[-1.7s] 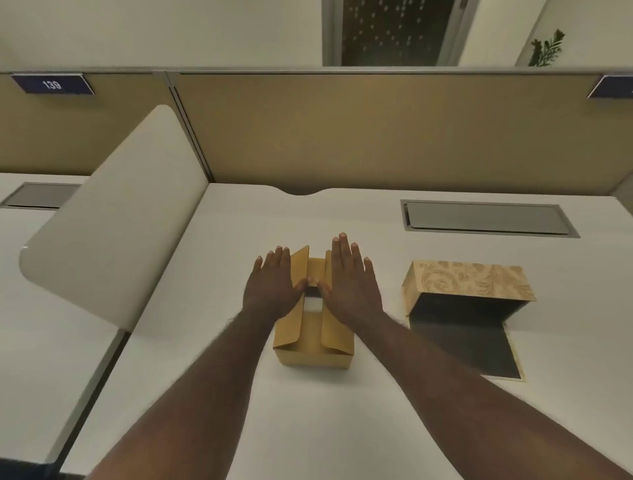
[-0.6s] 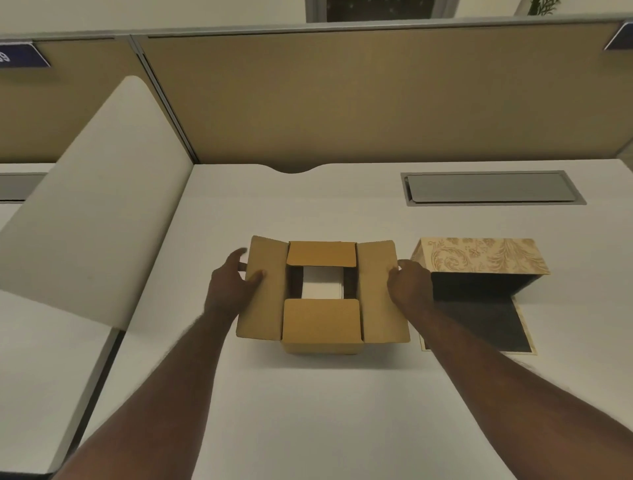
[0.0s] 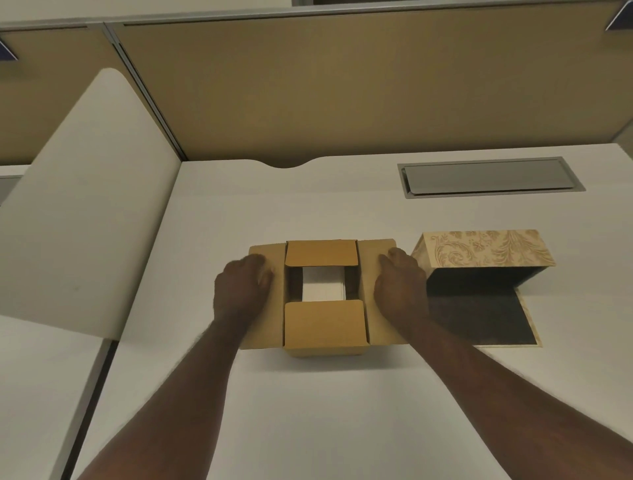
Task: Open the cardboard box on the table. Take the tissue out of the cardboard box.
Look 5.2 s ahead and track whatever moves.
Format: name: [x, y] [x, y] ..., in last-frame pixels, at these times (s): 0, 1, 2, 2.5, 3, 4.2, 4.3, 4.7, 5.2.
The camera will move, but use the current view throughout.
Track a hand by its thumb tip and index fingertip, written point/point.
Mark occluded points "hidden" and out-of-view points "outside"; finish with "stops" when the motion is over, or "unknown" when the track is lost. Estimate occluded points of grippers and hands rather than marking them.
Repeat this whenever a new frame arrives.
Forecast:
left hand: [271, 269]/[262, 258] [311, 225]/[295, 196] [318, 276]/[301, 281] [322, 278]/[314, 298] [318, 275]/[312, 297] [310, 264]/[318, 290] [310, 261]/[320, 289] [312, 267]/[319, 292] [321, 265]/[323, 285]
right hand: [385, 279]/[380, 265] [330, 419]/[339, 382] [327, 283]/[346, 279] [322, 281]/[330, 297] [320, 282]/[325, 295] [314, 280]/[315, 288] [316, 278]/[315, 286] [316, 278]/[318, 288] [319, 273]/[318, 283]

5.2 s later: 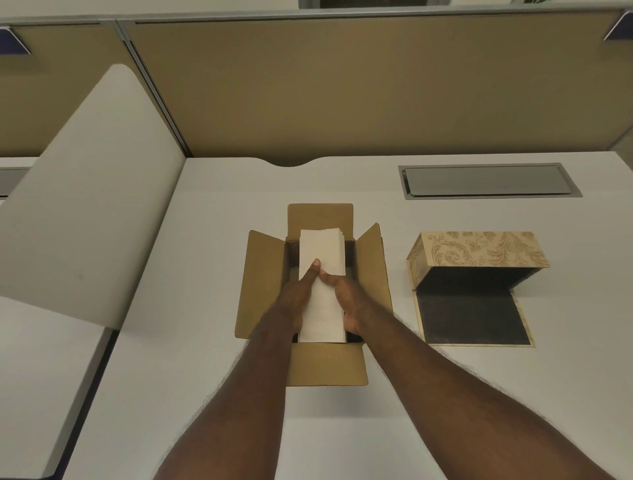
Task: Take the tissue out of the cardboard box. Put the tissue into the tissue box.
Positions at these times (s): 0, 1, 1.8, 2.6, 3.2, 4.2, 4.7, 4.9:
stack of white tissues: [321, 286] [384, 287] outside outside [622, 294] [545, 286] stops
left hand: [320, 260]/[322, 280] [364, 235]/[369, 253] [564, 268]/[530, 267] [517, 241]/[463, 232] [466, 276]/[432, 277] [453, 290]/[423, 285] stops
right hand: [318, 268]/[316, 278] [362, 242]/[352, 244] [607, 251]/[572, 246] [608, 239]/[589, 236] [561, 292]/[536, 292] [519, 290]/[510, 297] stops

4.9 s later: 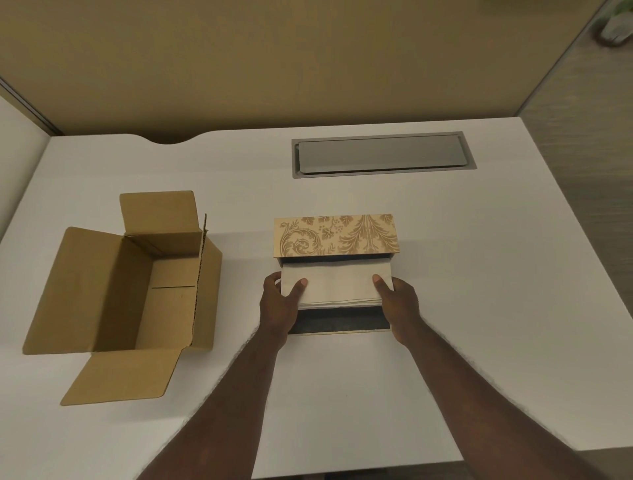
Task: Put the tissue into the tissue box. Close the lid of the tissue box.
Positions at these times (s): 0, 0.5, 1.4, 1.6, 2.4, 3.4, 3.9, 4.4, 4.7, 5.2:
stack of white tissues: [336, 284] [337, 283] [343, 298] stops
floral patterned tissue box: [335, 255] [335, 255] [334, 253] [333, 254] [335, 273] [340, 284] [339, 287] stops
left hand: [305, 279]/[283, 273] [299, 280]/[289, 274] [296, 285]/[278, 215] [298, 283]/[281, 217] [306, 292]/[281, 239] [308, 311]/[282, 261] [303, 320]/[284, 275] [299, 329]/[286, 289] [296, 333]/[286, 294] [317, 329]/[303, 277]
right hand: [377, 272]/[376, 280] [379, 272]/[382, 278] [377, 282]/[382, 213] [377, 281]/[382, 215] [382, 283]/[391, 233] [381, 307]/[392, 256] [381, 319]/[393, 272] [374, 326]/[396, 284] [375, 328]/[394, 289] [381, 322]/[390, 286]

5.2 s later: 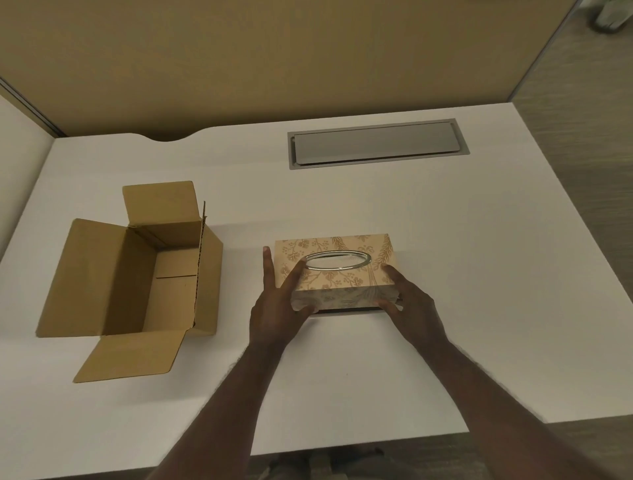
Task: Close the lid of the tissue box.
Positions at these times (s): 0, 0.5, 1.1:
left hand: [316, 310]/[301, 260] [303, 310]/[296, 267] [298, 316]/[296, 273]

